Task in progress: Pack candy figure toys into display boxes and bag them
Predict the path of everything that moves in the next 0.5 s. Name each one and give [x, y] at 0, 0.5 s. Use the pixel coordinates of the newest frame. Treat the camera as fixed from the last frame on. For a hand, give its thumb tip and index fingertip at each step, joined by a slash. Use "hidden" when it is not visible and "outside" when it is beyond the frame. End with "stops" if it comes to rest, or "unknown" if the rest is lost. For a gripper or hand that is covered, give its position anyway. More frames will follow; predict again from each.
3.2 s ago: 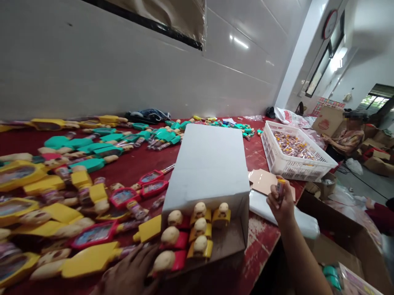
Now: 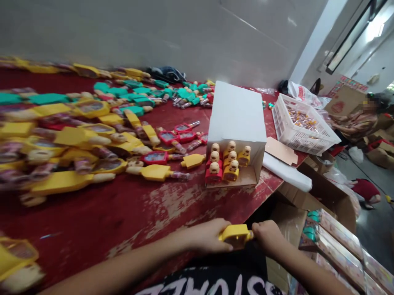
clear candy tube with orange cap: [251, 235] [263, 245]
left hand: [230, 253]/[233, 242] [233, 226]/[246, 226]
right hand: [254, 241]/[254, 240] [253, 229]/[246, 248]

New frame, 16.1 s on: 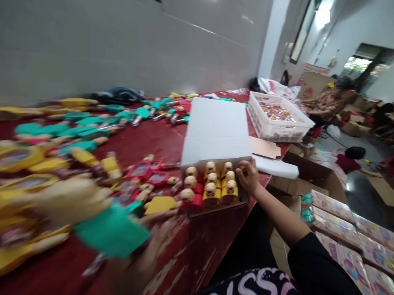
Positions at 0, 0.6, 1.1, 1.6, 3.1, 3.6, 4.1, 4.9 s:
green candy figure toy: hidden hidden [248, 188] [250, 186] [244, 178] stops
green candy figure toy: hidden hidden hidden hidden hidden [126, 219] [124, 216] [263, 198]
right hand: [238, 169]/[238, 165] [243, 211]/[247, 173] [253, 183]/[258, 180] [252, 179]/[257, 180] [233, 177]/[243, 161] [244, 170]/[244, 163] [255, 183]/[265, 168] [287, 185]/[286, 190]

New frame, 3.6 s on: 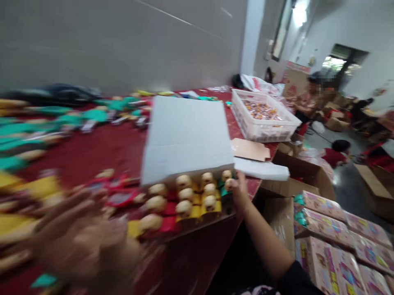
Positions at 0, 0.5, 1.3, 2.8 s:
green candy figure toy: [44, 281] [65, 257] [251, 212] [231, 195]
right hand: [228, 179]/[229, 170] [241, 195]/[253, 175] [277, 196]/[277, 202] [227, 188]/[235, 168]

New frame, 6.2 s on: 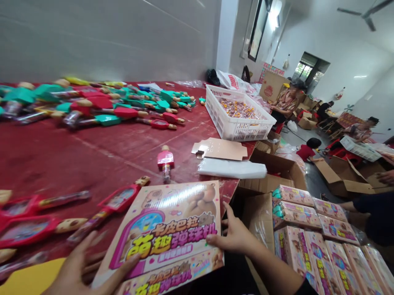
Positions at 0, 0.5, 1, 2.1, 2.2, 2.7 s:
printed cardboard display box: [169, 234] [172, 235] [174, 237] [154, 289] [151, 294] outside
right hand: [205, 245]/[222, 201] [214, 240]/[221, 209] [210, 192]/[220, 175] [159, 226]/[172, 215] [159, 228]/[172, 217] outside/[169, 244]

